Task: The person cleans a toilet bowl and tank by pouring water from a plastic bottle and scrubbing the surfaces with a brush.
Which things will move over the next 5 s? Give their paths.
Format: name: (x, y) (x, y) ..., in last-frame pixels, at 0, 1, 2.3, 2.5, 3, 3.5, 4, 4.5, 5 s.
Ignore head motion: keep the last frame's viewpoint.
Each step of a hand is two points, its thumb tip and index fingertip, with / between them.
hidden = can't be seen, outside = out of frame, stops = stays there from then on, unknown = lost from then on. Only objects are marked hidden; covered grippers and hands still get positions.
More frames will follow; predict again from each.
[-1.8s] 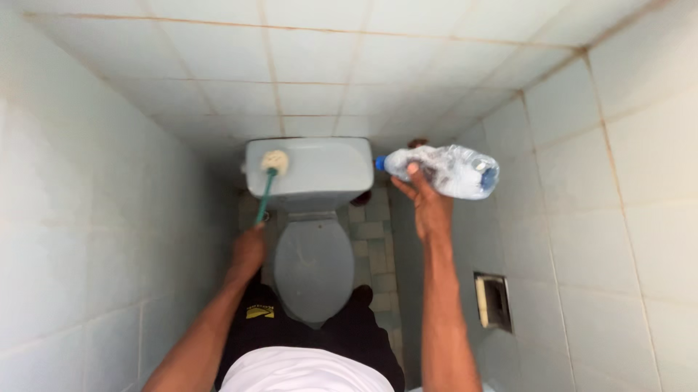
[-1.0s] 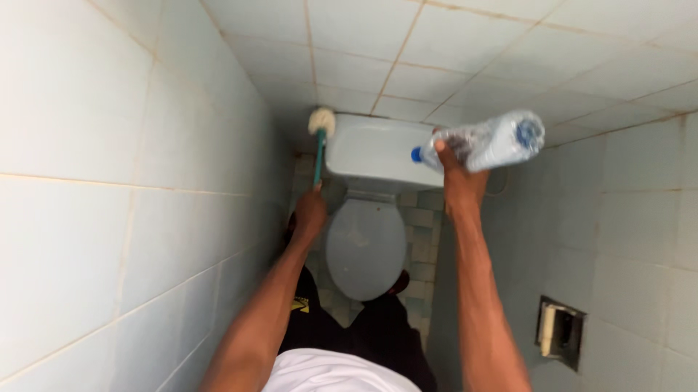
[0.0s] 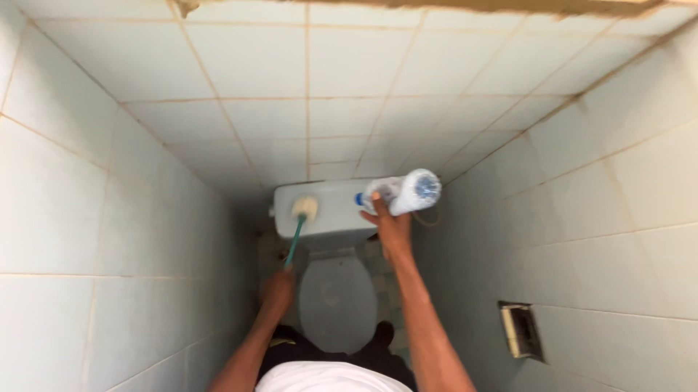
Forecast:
toilet brush with green handle: (299, 229) (314, 240) (288, 221) (296, 227) (304, 246) (286, 244) (346, 208) (293, 214) (331, 215)
clear plastic bottle with blue cap: (400, 194) (434, 204) (424, 233) (415, 229) (411, 223) (371, 218) (392, 220) (409, 213) (401, 203)
left hand: (289, 271)/(288, 283) (300, 296)/(298, 262) (285, 251)/(286, 270) (292, 254)/(297, 277) (295, 275)/(295, 292) (294, 274)/(299, 295) (335, 238)/(335, 249) (297, 247)/(302, 259) (319, 244)/(313, 263)
right hand: (376, 196)/(380, 189) (410, 203)/(415, 194) (395, 233)/(403, 225) (387, 230)/(394, 223) (381, 224)/(386, 219) (343, 223)/(352, 216) (362, 218)/(372, 214) (378, 210)/(388, 206) (369, 200)/(383, 197)

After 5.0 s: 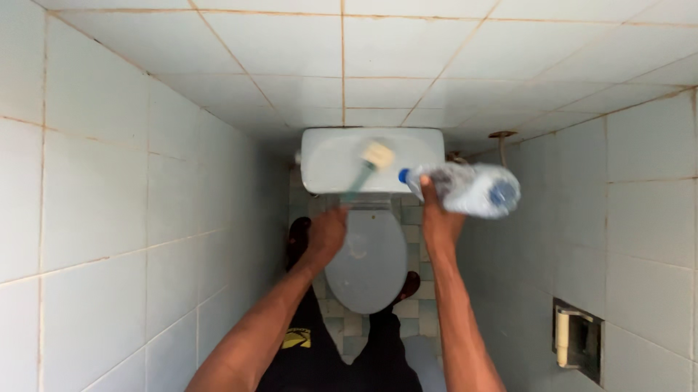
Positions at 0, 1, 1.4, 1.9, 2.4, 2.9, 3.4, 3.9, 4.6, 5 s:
toilet brush with green handle: (364, 174) (359, 181) (374, 198) (409, 195) (387, 192) (390, 191) (399, 191) (405, 182) (419, 178) (421, 186)
clear plastic bottle with blue cap: (462, 188) (485, 158) (555, 195) (571, 239) (519, 215) (491, 176) (485, 171) (510, 178) (524, 180) (531, 183)
left hand: (345, 208)/(335, 228) (339, 214)/(333, 229) (349, 229)/(337, 242) (386, 214)/(371, 224) (368, 223)/(358, 236) (370, 220)/(360, 235) (380, 220)/(369, 237) (384, 208)/(375, 224) (398, 203)/(385, 216) (395, 206)/(379, 218)
right hand: (419, 180)/(438, 173) (441, 153)/(459, 144) (497, 178)/(512, 171) (523, 213)/(529, 210) (481, 202)/(485, 197) (452, 175)/(464, 168) (449, 169)/(462, 163) (469, 174)/(483, 167) (490, 173)/(505, 170) (503, 170)/(516, 166)

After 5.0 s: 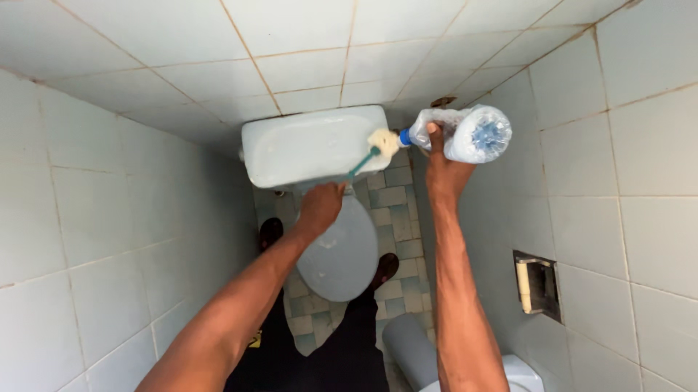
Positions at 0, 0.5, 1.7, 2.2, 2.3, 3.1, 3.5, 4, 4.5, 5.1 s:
toilet brush with green handle: (368, 158) (372, 158) (379, 159) (369, 162) (306, 170) (254, 154) (370, 132) (337, 135) (234, 154) (322, 138)
clear plastic bottle with blue cap: (459, 133) (463, 132) (484, 181) (489, 198) (491, 200) (489, 219) (484, 223) (481, 235) (491, 230) (496, 232)
left hand: (345, 183)/(333, 198) (349, 184)/(339, 202) (356, 181)/(345, 199) (338, 189)/(326, 202) (292, 208)/(294, 211) (245, 187)/(243, 208) (351, 156)/(341, 173) (317, 158)/(309, 172) (224, 184)/(222, 203) (301, 163)/(294, 174)
right hand: (430, 124)/(444, 119) (433, 122)/(450, 116) (449, 169)/(465, 164) (454, 185)/(468, 179) (452, 187)/(466, 181) (447, 202)/(456, 198) (444, 211)/(461, 205) (436, 214)/(443, 212) (445, 214)/(455, 208) (453, 218)/(469, 208)

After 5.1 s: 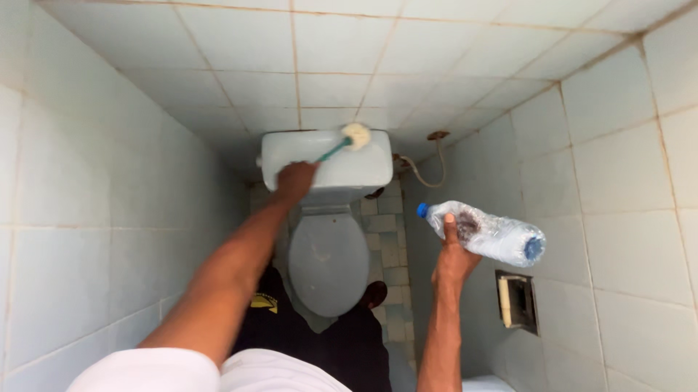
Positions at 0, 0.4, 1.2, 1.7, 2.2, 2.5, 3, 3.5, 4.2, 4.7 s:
toilet brush with green handle: (338, 148) (287, 153) (260, 178) (270, 196) (276, 181) (300, 178) (273, 210) (279, 190) (355, 197) (270, 212)
clear plastic bottle with blue cap: (484, 233) (467, 226) (399, 196) (405, 198) (415, 197) (418, 199) (430, 204) (442, 205) (459, 225) (468, 229)
left hand: (317, 167)/(308, 176) (274, 178)/(264, 194) (252, 212)/(250, 232) (265, 225)/(265, 242) (275, 213)/(279, 238) (290, 211)/(291, 218) (273, 246)/(278, 270) (277, 220)/(277, 238) (339, 223)/(333, 235) (251, 231)/(238, 241)
right hand: (449, 217)/(463, 213) (428, 210)/(441, 204) (364, 198)/(382, 189) (368, 197)/(390, 186) (374, 194)/(395, 182) (378, 196)/(397, 187) (394, 199)/(410, 191) (406, 197)/(422, 191) (426, 213)/(441, 210) (435, 217)/(453, 213)

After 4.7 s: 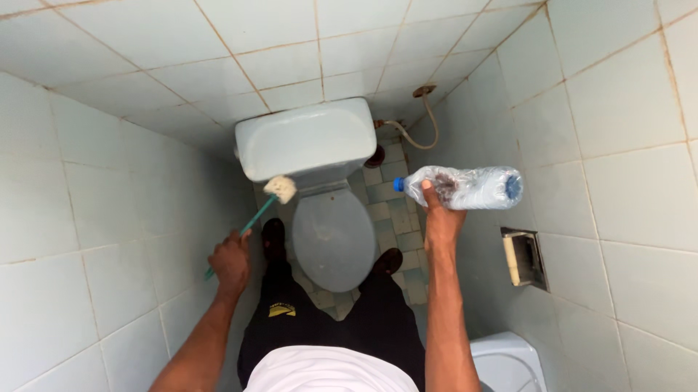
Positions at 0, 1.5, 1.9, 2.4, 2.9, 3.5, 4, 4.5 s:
toilet brush with green handle: (263, 209) (344, 179) (310, 186) (300, 189) (289, 191) (316, 183) stops
clear plastic bottle with blue cap: (461, 188) (467, 195) (457, 193) (438, 189) (434, 190) (433, 193) (440, 195) (453, 202)
left hand: (248, 233)/(239, 245) (331, 187)/(310, 195) (298, 196)/(279, 205) (289, 198)/(273, 206) (278, 198)/(260, 212) (302, 190)/(282, 201) (308, 191)/(288, 196) (303, 194)/(282, 203)
right hand: (423, 184)/(444, 175) (430, 191)/(449, 182) (421, 191)/(439, 182) (403, 190)/(421, 181) (399, 191)/(414, 183) (397, 194)/(415, 186) (406, 193)/(421, 187) (424, 201)/(432, 194)

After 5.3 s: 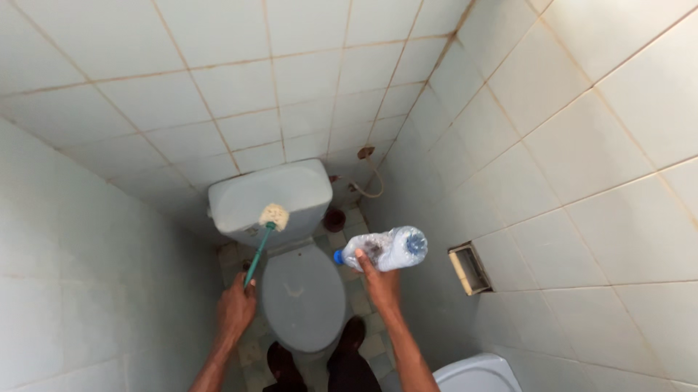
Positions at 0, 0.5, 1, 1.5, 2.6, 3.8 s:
toilet brush with green handle: (265, 238) (258, 224) (222, 235) (228, 248) (271, 247) (290, 250)
clear plastic bottle with blue cap: (383, 249) (386, 245) (390, 272) (406, 273) (364, 259) (310, 217)
left hand: (252, 281)/(247, 276) (239, 270)/(235, 253) (245, 268)/(245, 263) (234, 287)/(235, 283) (267, 262)/(268, 265) (297, 269)/(297, 268)
right hand: (357, 249)/(363, 242) (356, 253)/(366, 242) (360, 276)/(370, 263) (376, 275)/(386, 263) (333, 259)/(340, 248) (286, 220)/(291, 214)

